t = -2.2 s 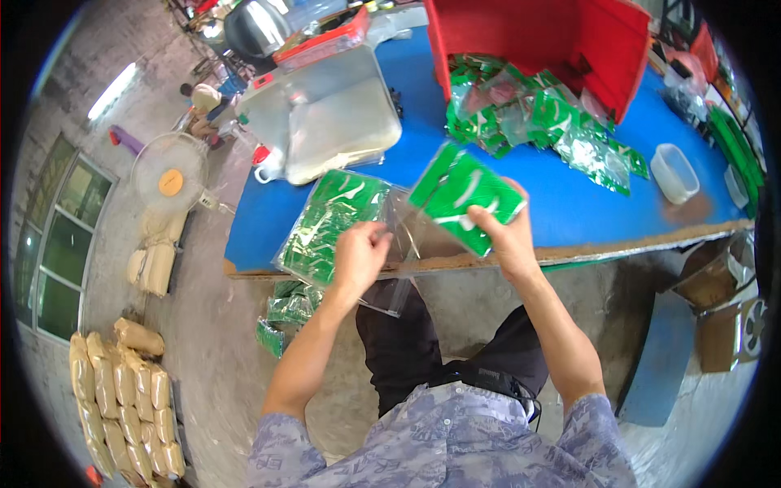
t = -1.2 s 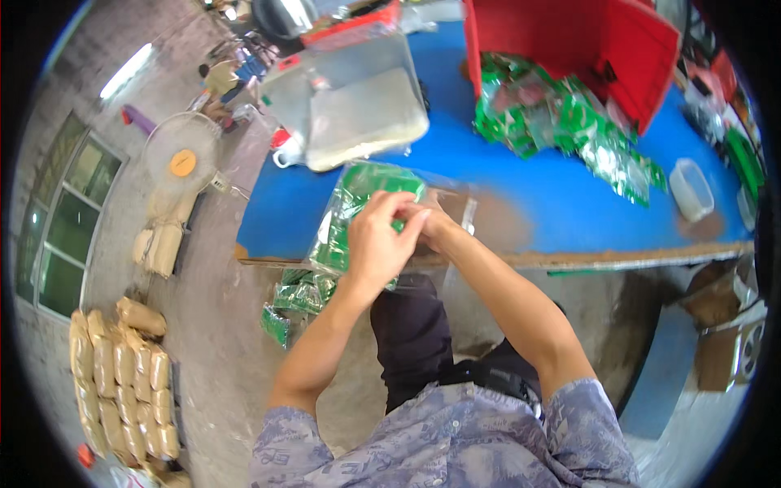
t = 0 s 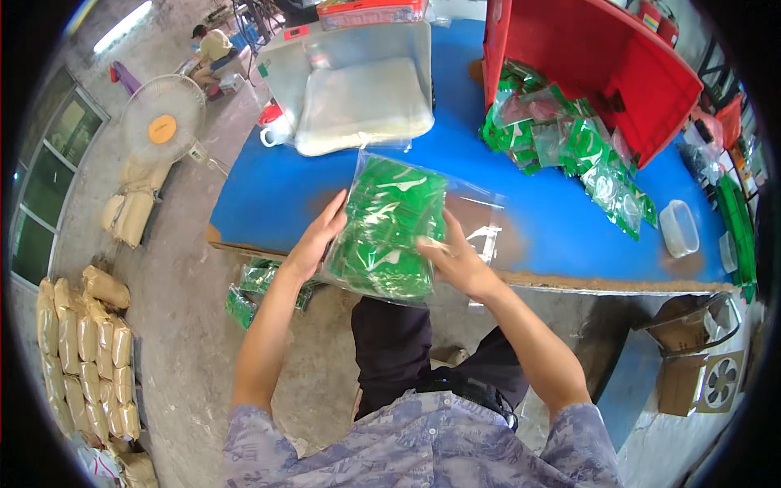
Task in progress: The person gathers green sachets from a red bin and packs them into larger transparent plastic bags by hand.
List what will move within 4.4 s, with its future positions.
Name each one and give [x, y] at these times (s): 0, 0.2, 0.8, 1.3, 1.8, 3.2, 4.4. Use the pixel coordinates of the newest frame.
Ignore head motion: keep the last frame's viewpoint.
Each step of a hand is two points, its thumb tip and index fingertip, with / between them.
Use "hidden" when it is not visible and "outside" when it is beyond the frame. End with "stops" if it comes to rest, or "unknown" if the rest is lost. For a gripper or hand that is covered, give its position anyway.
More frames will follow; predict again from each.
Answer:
large clear plastic bag of green sachets: [393, 229] [399, 234] [407, 235] [415, 232] [429, 233] [434, 240] [440, 243]
left hand: [343, 216]/[345, 195] [366, 259]/[353, 208] [381, 274]/[369, 207] [382, 261]/[370, 207] [390, 262]/[388, 204] [415, 218]/[408, 170] [417, 239]/[418, 181]
right hand: [420, 254]/[443, 216] [423, 279]/[447, 232] [440, 247]/[438, 236] [440, 269]/[435, 270] [479, 211]/[473, 225] [469, 254]/[497, 223] [462, 258]/[483, 225]

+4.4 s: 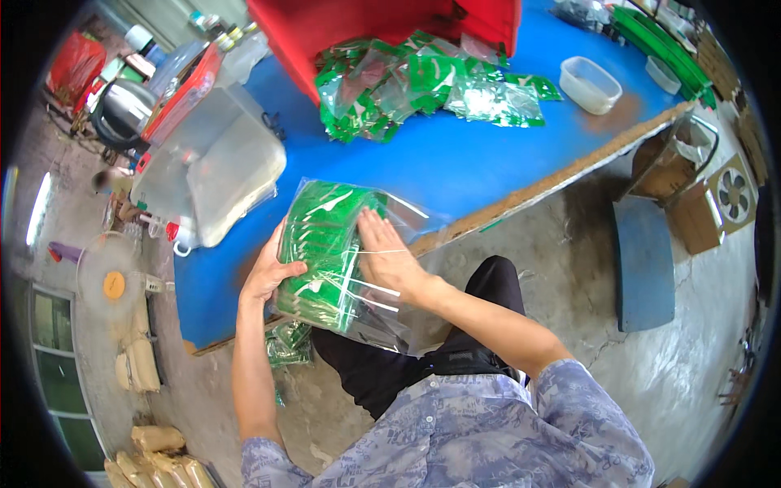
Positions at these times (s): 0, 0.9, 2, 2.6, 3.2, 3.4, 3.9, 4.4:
large clear plastic bag of green sachets: [338, 256] [345, 247] [329, 240] [331, 242] [328, 247] [324, 245] [328, 242] [339, 234]
thin translucent adhesive backing strip: hidden hidden hidden hidden hidden [340, 337] [402, 307] [612, 253]
left hand: [309, 269]/[295, 214] [322, 250]/[295, 190] [331, 352]/[317, 347] [374, 324]/[375, 318] [380, 314]/[388, 309] [343, 352]/[342, 350] [256, 321]/[255, 298] [298, 253]/[274, 227]
right hand: [366, 256]/[367, 216] [392, 253]/[387, 226] [324, 316]/[306, 295] [367, 287]/[365, 251] [363, 289]/[357, 260] [356, 331]/[344, 316] [342, 361]/[342, 354] [640, 260]/[634, 264]

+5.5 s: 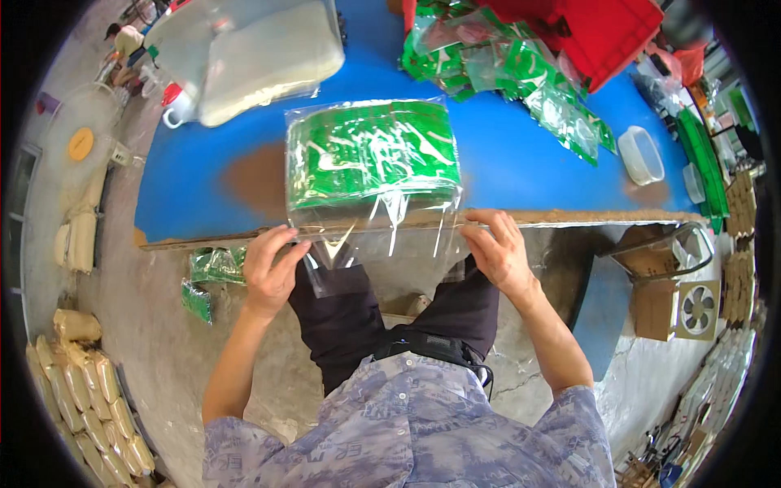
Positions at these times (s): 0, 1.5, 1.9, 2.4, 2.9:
large clear plastic bag of green sachets: [373, 171] [361, 127] [361, 136] [353, 202] [354, 203]
left hand: [294, 250]/[303, 244] [216, 94]/[231, 95] [217, 121]/[231, 124] [240, 216]/[249, 238] [234, 200]/[219, 194]
right hand: [473, 239]/[466, 229] [493, 59]/[491, 65] [479, 85]/[470, 99] [444, 187]/[439, 216] [458, 179]/[473, 168]

